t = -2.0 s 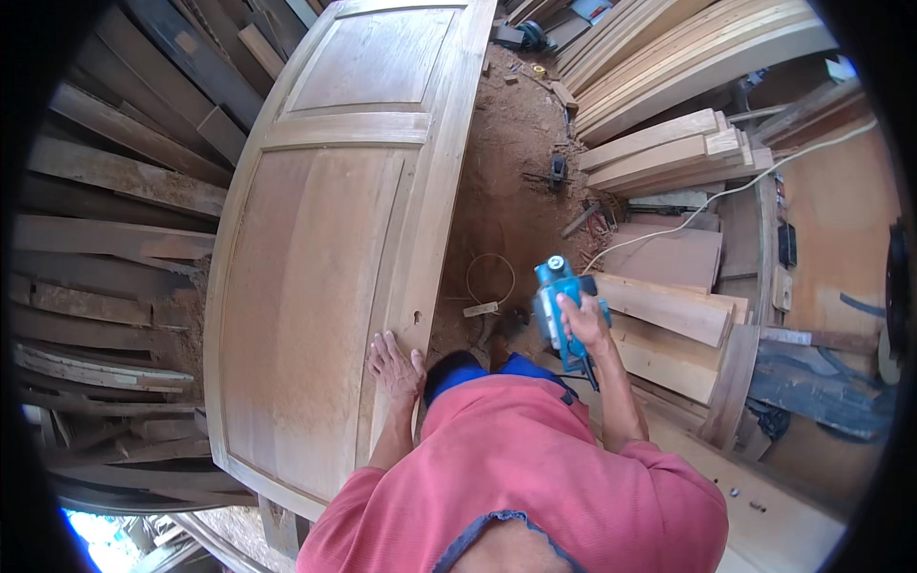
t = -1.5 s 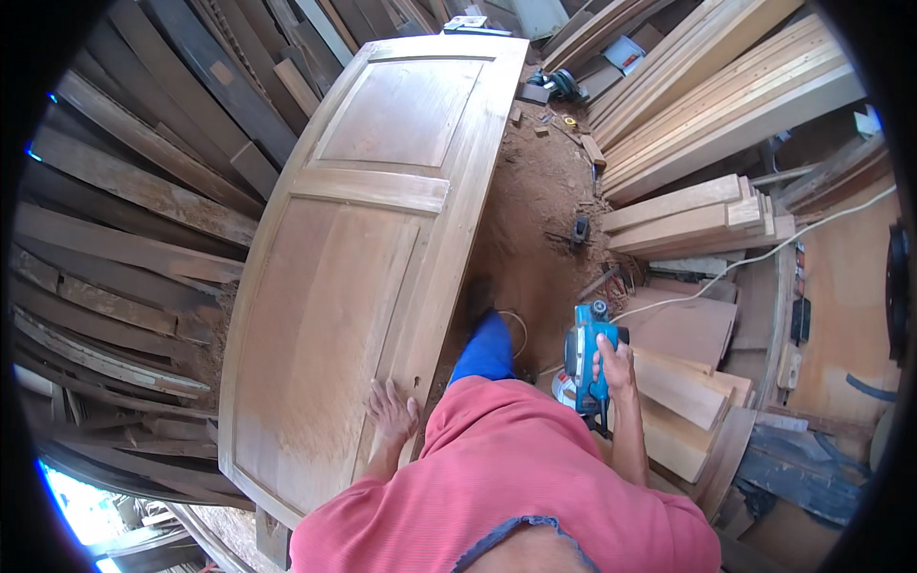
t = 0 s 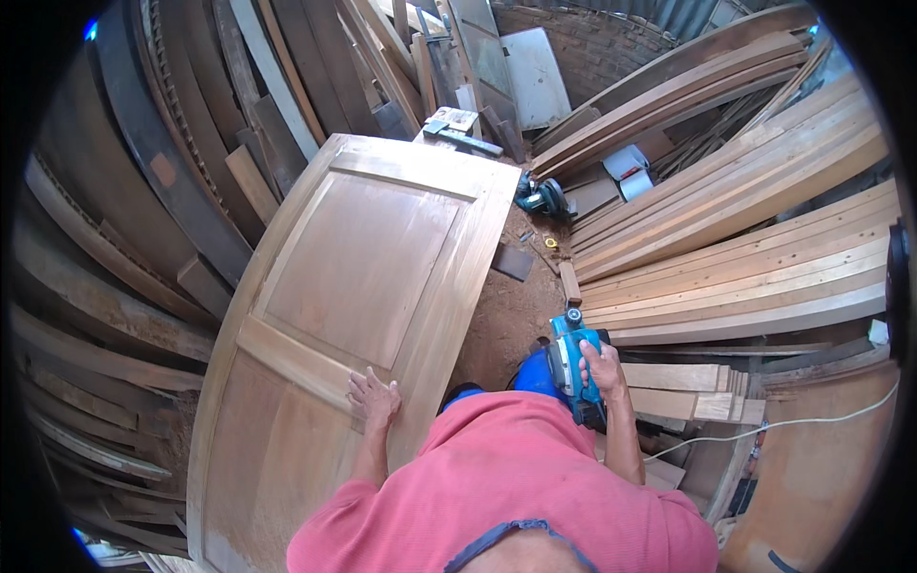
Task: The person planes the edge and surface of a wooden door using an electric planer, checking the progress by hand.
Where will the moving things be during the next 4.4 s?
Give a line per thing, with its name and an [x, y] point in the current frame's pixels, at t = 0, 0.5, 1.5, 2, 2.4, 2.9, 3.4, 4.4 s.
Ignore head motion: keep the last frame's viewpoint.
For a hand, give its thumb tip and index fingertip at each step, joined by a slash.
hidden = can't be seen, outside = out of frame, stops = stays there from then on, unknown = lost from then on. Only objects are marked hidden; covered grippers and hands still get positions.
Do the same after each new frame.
teal electric planer: [577, 361] [593, 283] [566, 183] [555, 230] [558, 258] [560, 258] [560, 236] [557, 145]
left hand: [395, 384]/[367, 366] [488, 241]/[465, 216] [510, 225]/[477, 197] [502, 228]/[476, 190] [503, 227]/[470, 192] [491, 242]/[456, 233] [499, 223]/[473, 186] [501, 227]/[473, 201]
right hand: [582, 340]/[581, 353] [588, 278]/[589, 290] [567, 180]/[568, 190] [555, 230]/[553, 236] [559, 256]/[556, 262] [562, 254]/[557, 262] [558, 238]/[559, 241] [561, 153]/[559, 154]

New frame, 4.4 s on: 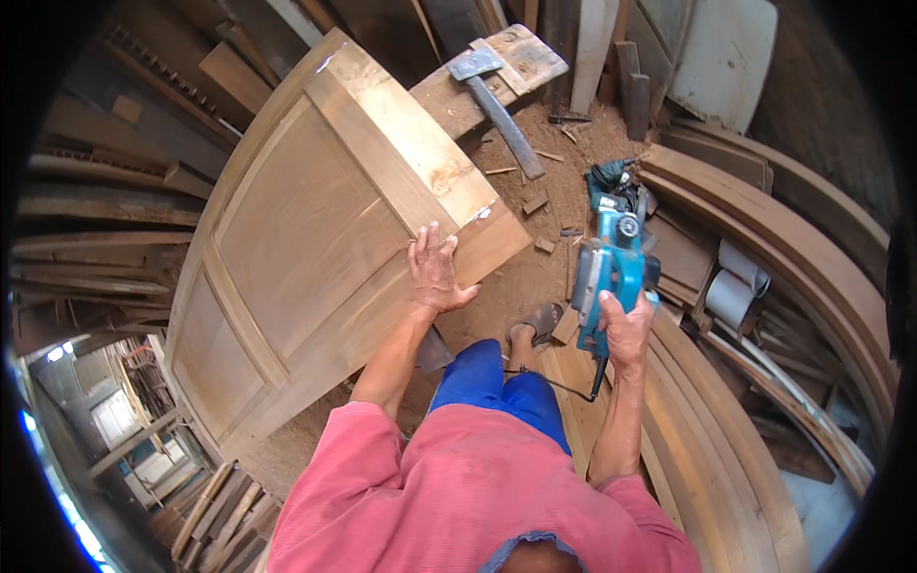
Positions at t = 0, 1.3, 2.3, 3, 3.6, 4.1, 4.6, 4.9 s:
teal electric planer: [613, 275] [410, 172] [410, 172] [410, 172] [404, 179] [433, 158] [442, 203] [421, 255]
grey-handled hatchet: [494, 109] [494, 109] [500, 114] [505, 77] [476, 90] stops
black power cord: [552, 381] [552, 381] [552, 381] [552, 381] [552, 381] [552, 381] [552, 381] [530, 264]
left hand: [473, 287]/[452, 237] [489, 291]/[442, 248] [485, 298]/[436, 256] [489, 291]/[440, 251] [494, 289]/[456, 243] [463, 235]/[430, 294] [518, 282]/[486, 294] [555, 273]/[534, 263]
right hand: [606, 291]/[611, 279] [539, 93]/[543, 94] [525, 172]/[541, 157] [554, 109]/[563, 98] [402, 194]/[413, 181] [445, 157]/[438, 154] [449, 191]/[446, 186] [413, 236]/[434, 233]

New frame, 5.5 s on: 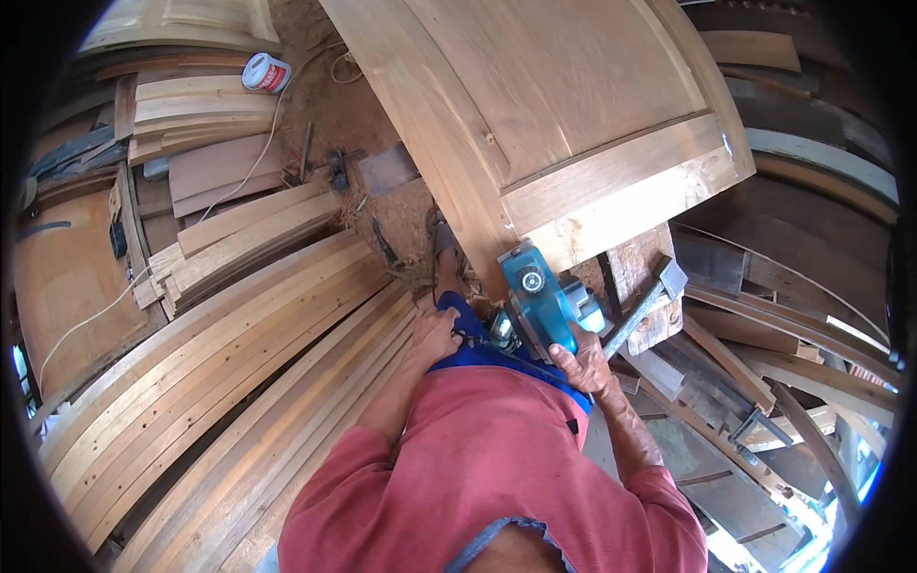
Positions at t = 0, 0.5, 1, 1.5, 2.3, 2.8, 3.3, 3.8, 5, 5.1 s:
teal electric planer: [545, 304] [510, 242] [467, 189] [514, 313] [425, 136] [506, 275] [474, 223] [451, 140] [463, 162] [456, 140]
black power cord: [473, 338] [444, 321] [426, 320] [449, 336] [398, 309] [426, 323] [419, 307] [408, 302] [425, 311] [423, 311]
left hand: [456, 337]/[455, 317] [437, 325]/[435, 308] [427, 324]/[422, 306] [449, 343]/[448, 323] [410, 321]/[405, 307] [433, 330]/[432, 313] [424, 316]/[422, 299] [415, 314]/[407, 301] [426, 320]/[421, 304] [430, 318]/[425, 303]
right hand: [552, 347]/[556, 339] [513, 272]/[524, 264] [459, 197]/[474, 208] [513, 362]/[525, 344] [397, 126]/[423, 144] [509, 322]/[522, 298] [470, 256]/[489, 246] [426, 130]/[447, 141] [444, 167]/[465, 172] [429, 134]/[449, 148]

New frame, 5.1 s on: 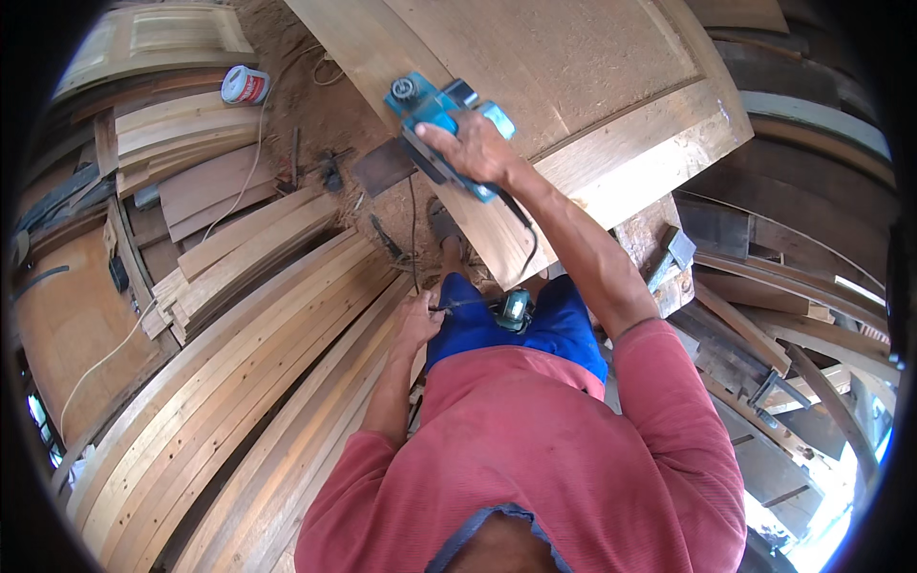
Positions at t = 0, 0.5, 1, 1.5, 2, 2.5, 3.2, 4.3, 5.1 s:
teal electric planer: [447, 133] [515, 271] [451, 208] [568, 196] [592, 247] [533, 262] [483, 171] [486, 180] [372, 54]
black power cord: [434, 308] [434, 316] [428, 303] [532, 318] [571, 342] [504, 324] [317, 249] [340, 308] [318, 295]
left hand: [441, 312]/[435, 298] [441, 323]/[438, 305] [432, 311]/[426, 292] [493, 255]/[491, 212] [534, 324]/[551, 307] [491, 320]/[493, 307] [315, 242]/[310, 233] [341, 304]/[344, 299] [323, 296]/[327, 291]
right hand: [419, 131]/[441, 142] [520, 321]/[531, 299] [441, 241]/[462, 226] [579, 216]/[570, 215] [601, 263]/[589, 263] [541, 306]/[540, 295] [496, 188]/[502, 202] [495, 212]/[500, 206] [364, 39]/[388, 64]

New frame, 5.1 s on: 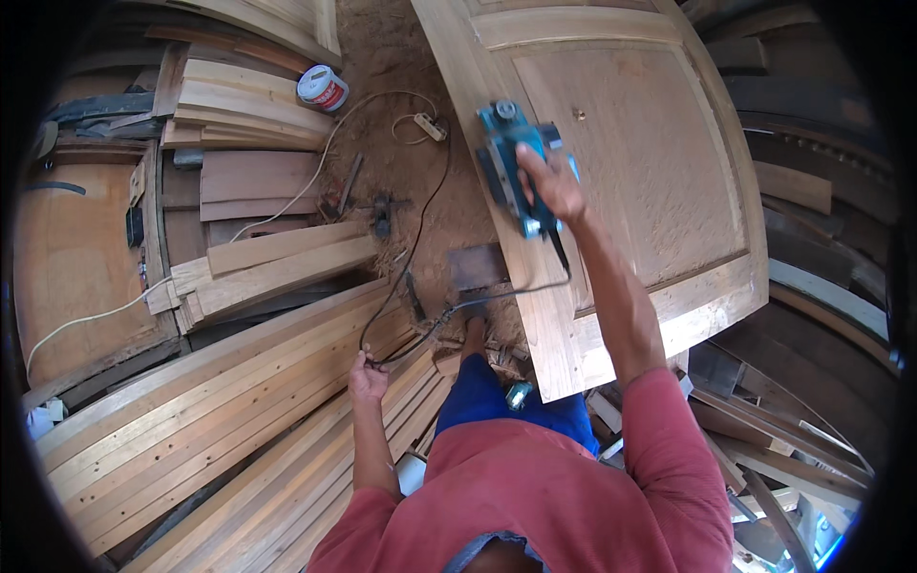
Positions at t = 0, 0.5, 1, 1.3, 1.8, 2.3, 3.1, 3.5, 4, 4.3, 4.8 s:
teal electric planer: [519, 165] [558, 314] [544, 322] [520, 254] [471, 106] [544, 275] [508, 129] [566, 307] [535, 202] [568, 251] [599, 372]
black power cord: [372, 361] [277, 377] [390, 388] [375, 371] [356, 338] [374, 365] [359, 350] [391, 357] [382, 352] [484, 316] [484, 316]
left hand: [358, 349]/[364, 346] [241, 336]/[244, 318] [375, 371]/[379, 369] [364, 354]/[370, 351] [353, 343]/[357, 344] [359, 355]/[364, 358] [344, 337]/[349, 340] [366, 342]/[371, 345] [361, 330]/[366, 334] [398, 296]/[375, 276] [536, 232]/[544, 192]
right hand: [520, 148]/[526, 179] [565, 336]/[560, 341] [544, 357]/[542, 352] [517, 274]/[521, 272] [456, 79]/[472, 115] [544, 306]/[547, 298] [488, 101]/[504, 138] [569, 343]/[566, 332] [531, 205]/[536, 213] [582, 249]/[572, 267] [621, 379]/[600, 374]

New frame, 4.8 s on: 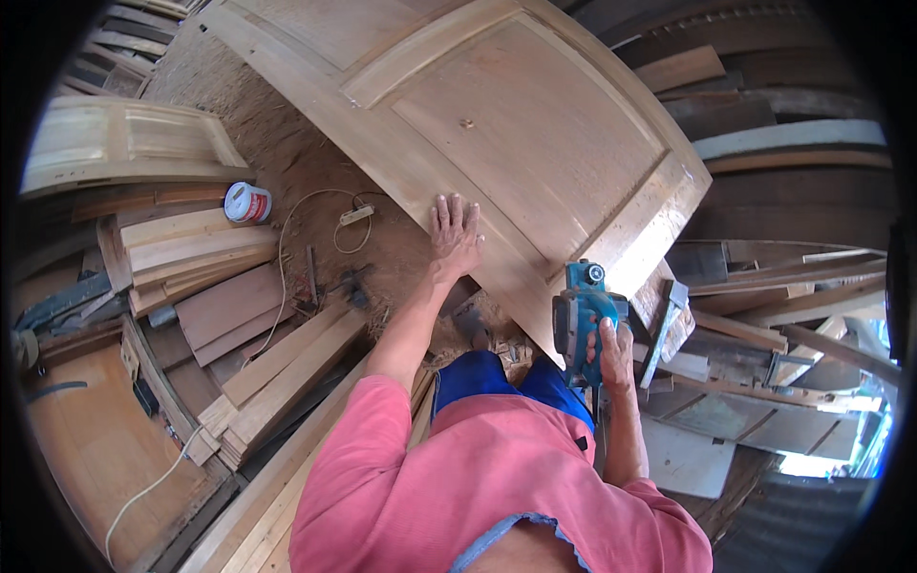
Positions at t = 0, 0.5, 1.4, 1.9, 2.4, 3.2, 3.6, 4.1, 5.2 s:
teal electric planer: [589, 321] [581, 300] [528, 227] [468, 218] [472, 234] [470, 209] [475, 204] [472, 210] [415, 171]
black power cord: [480, 322] [511, 342] [381, 373] [340, 359] [305, 346] [278, 303] [355, 373] [346, 391] [329, 368]
left hand: [481, 238]/[471, 203] [537, 371]/[543, 348] [369, 376]/[370, 372] [338, 372]/[328, 373] [326, 351]/[322, 348] [253, 316]/[253, 312] [343, 362]/[341, 359] [320, 381]/[323, 382] [310, 373]/[313, 368]
right hand: [608, 316]/[592, 322] [597, 294]/[581, 297] [548, 229]/[539, 237] [486, 200]/[483, 216] [483, 222]/[486, 240] [481, 192]/[483, 213] [479, 197]/[486, 218] [480, 199]/[489, 224] [412, 172]/[428, 186]

